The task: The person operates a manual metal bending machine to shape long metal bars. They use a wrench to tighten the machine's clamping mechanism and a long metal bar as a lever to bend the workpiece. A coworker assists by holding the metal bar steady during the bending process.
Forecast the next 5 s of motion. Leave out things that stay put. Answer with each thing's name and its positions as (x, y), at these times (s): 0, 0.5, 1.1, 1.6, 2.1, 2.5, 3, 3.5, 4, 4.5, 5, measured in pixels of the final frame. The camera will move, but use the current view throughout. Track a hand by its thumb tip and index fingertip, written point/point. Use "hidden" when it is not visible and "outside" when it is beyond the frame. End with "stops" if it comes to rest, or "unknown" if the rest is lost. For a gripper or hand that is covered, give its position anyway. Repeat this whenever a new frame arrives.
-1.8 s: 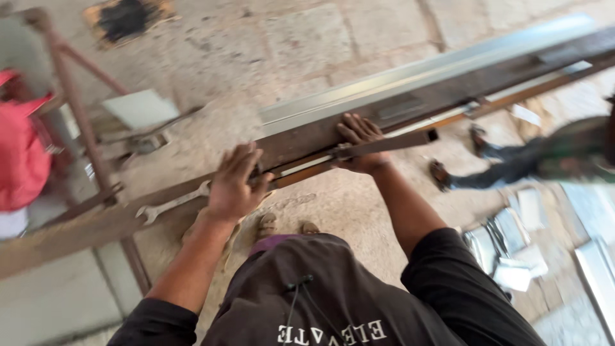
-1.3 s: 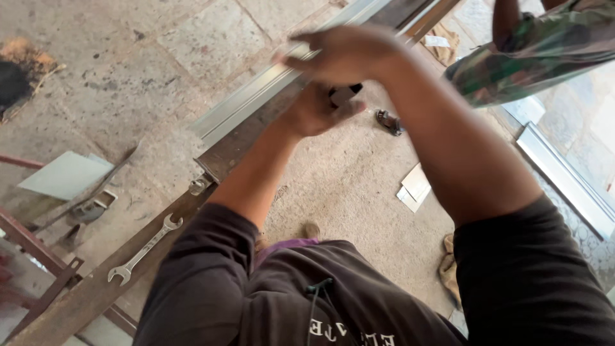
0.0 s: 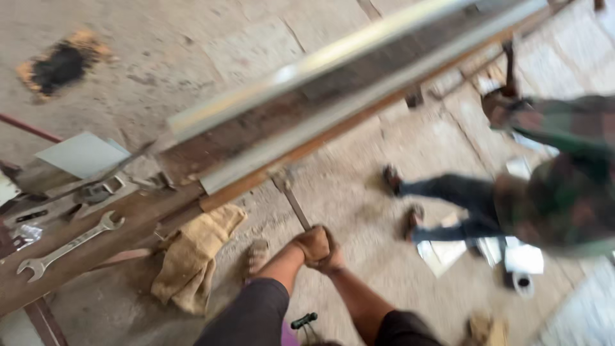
rusty bending bar with lever handles: (413, 93) (397, 98) (382, 117) (395, 96) (206, 166) (205, 176) (203, 187) (145, 209) outside outside outside
left hand: (317, 253)/(313, 247) (322, 246)/(323, 233) (320, 262)/(324, 247) (345, 226)/(347, 214) outside outside (226, 176)/(230, 183) (162, 209)/(171, 210) outside outside outside/(132, 340)
right hand: (298, 256)/(319, 222) (311, 251)/(326, 218) (324, 257)/(324, 252) (352, 223)/(357, 228) outside (318, 259)/(314, 239) (379, 191)/(396, 175) (361, 215)/(363, 208) outside/(203, 315) outside outside

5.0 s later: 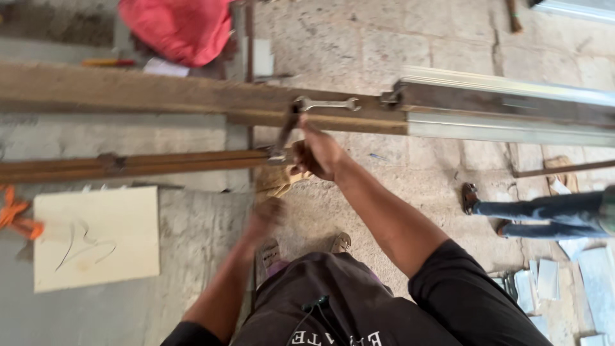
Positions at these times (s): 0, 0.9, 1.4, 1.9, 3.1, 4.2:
silver open-end wrench: (329, 104) (341, 112) (337, 96) (316, 87) (325, 99) (351, 117)
rusty bending bar with lever handles: (112, 165) (100, 159) stops
steel clamp nut: (388, 97) (388, 97) (388, 97) (388, 97) (356, 100) (361, 99)
left hand: (280, 208)/(281, 201) (319, 122)/(319, 121) (319, 104)/(323, 103) (300, 89)/(299, 89) (306, 96)/(299, 93) (339, 131)/(339, 132)
right hand: (305, 117)/(290, 121) (424, 159)/(412, 158) (406, 146)/(396, 147) (405, 148)/(397, 148) (407, 150)/(399, 150) (385, 136)/(379, 134)

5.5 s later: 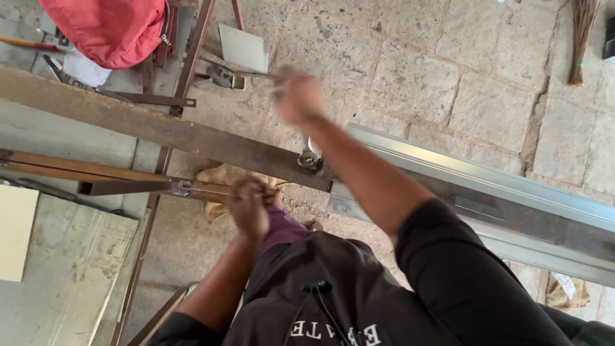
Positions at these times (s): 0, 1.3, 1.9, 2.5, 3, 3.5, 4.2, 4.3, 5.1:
silver open-end wrench: (307, 139) (342, 167) (272, 166) (252, 145) stops
steel clamp nut: (308, 160) (306, 158) (311, 156) (309, 161) (309, 161) (315, 150) (313, 139) (314, 148) (319, 147)
left hand: (252, 183)/(257, 182) (325, 193)/(326, 168) (247, 163)/(257, 154) (304, 175)/(303, 145) (303, 154)/(301, 144) (313, 140)/(307, 139) (309, 128)/(300, 115) (305, 130)/(303, 124) (318, 134)/(316, 127)
right hand: (280, 97)/(276, 89) (373, 156)/(360, 145) (305, 170)/(323, 131) (337, 170)/(339, 131) (357, 167)/(360, 145) (387, 192)/(387, 181) (397, 195)/(396, 187) (397, 193)/(395, 186) (383, 178)/(382, 174)

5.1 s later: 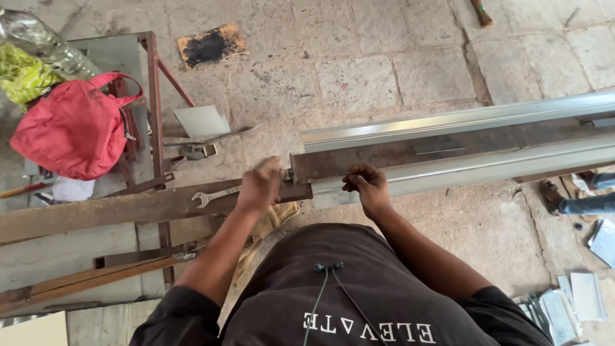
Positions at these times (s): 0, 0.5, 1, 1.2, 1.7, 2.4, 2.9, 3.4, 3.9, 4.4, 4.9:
long folded galvanized sheet: (476, 146) (476, 146) (476, 146) (476, 146) (476, 146) (476, 146) (411, 152) (435, 171) (445, 190) (430, 262) (468, 302)
steel clamp nut: (285, 174) (288, 176) (285, 175) (280, 172) (279, 175) (264, 166) hidden hidden hidden hidden hidden
left hand: (275, 163)/(275, 159) (269, 161)/(277, 157) (277, 165)/(274, 158) (271, 161)/(276, 160) (271, 166)/(268, 163) (338, 201)/(335, 213) (325, 179)/(326, 178) (319, 192)/(319, 191) (317, 194)/(314, 190) (319, 233)/(312, 229) (363, 249)/(356, 244)
right hand: (353, 176)/(351, 173) (352, 174)/(349, 172) (354, 172)/(353, 170) (355, 171)/(354, 169) (360, 172)/(358, 170) (458, 166)/(459, 165) (490, 154)/(479, 156) (501, 167)/(495, 169) (505, 209)/(498, 210) (464, 285)/(459, 285) (474, 312)/(470, 311)

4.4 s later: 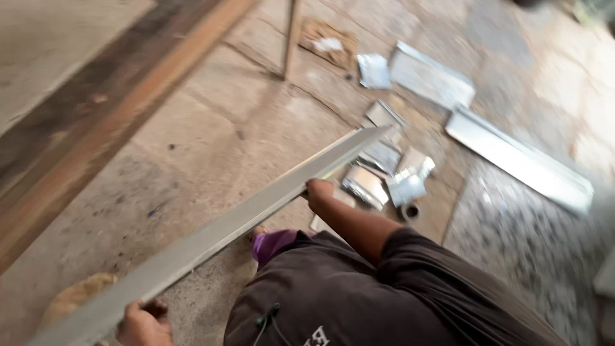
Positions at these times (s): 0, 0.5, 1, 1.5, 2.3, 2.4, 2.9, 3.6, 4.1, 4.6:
long folded galvanized sheet: (231, 226) (291, 219) (373, 109) (506, 107) (506, 107) (506, 107) (506, 107) hidden hidden hidden
dark steel clamping beam: (115, 72) (115, 72) (115, 72) (115, 72) (115, 72) (115, 72) (115, 72) (45, 101) (40, 114) (1, 110)
left hand: (136, 297)/(135, 294) (190, 262)/(190, 258) (254, 135)/(259, 132) (325, 216)/(317, 208) (274, 245)/(267, 242) (265, 240)/(259, 240) (197, 245)/(203, 244) outside/(5, 239) (5, 262)/(21, 262) outside
right hand: (309, 184)/(308, 186) (335, 193)/(335, 193) (472, 135)/(470, 139) (432, 208)/(423, 213) (361, 146)/(364, 139) (339, 149)/(340, 141) (280, 114)/(269, 98) (166, 5)/(172, 2) outside/(169, 4) outside

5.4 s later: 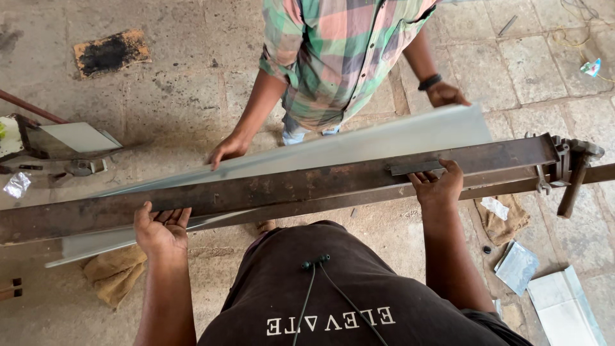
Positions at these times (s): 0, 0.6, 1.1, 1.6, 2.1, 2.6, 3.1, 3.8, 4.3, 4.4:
rusty bending bar with lever handles: (10, 288) (10, 288) (10, 288) (10, 288) (10, 288) (10, 288) (10, 288) (10, 288) outside outside
long galvanized sheet with raised edges: (283, 173) (283, 173) (283, 173) (213, 268) (207, 272) (340, 137) stops
dark steel clamping beam: (283, 187) (283, 188) (273, 197) (275, 182) stops
left hand: (145, 205)/(160, 201) (156, 203)/(167, 202) (157, 211)/(168, 210) (211, 238)/(200, 228) (218, 241)/(205, 230) (147, 336)/(140, 327) outside outside outside outside
right hand: (443, 163)/(437, 164) (435, 164)/(431, 165) (424, 170)/(421, 169) (384, 204)/(399, 195) (379, 201)/(394, 191) (268, 242)/(268, 227) (110, 321)/(106, 320) outside outside outside

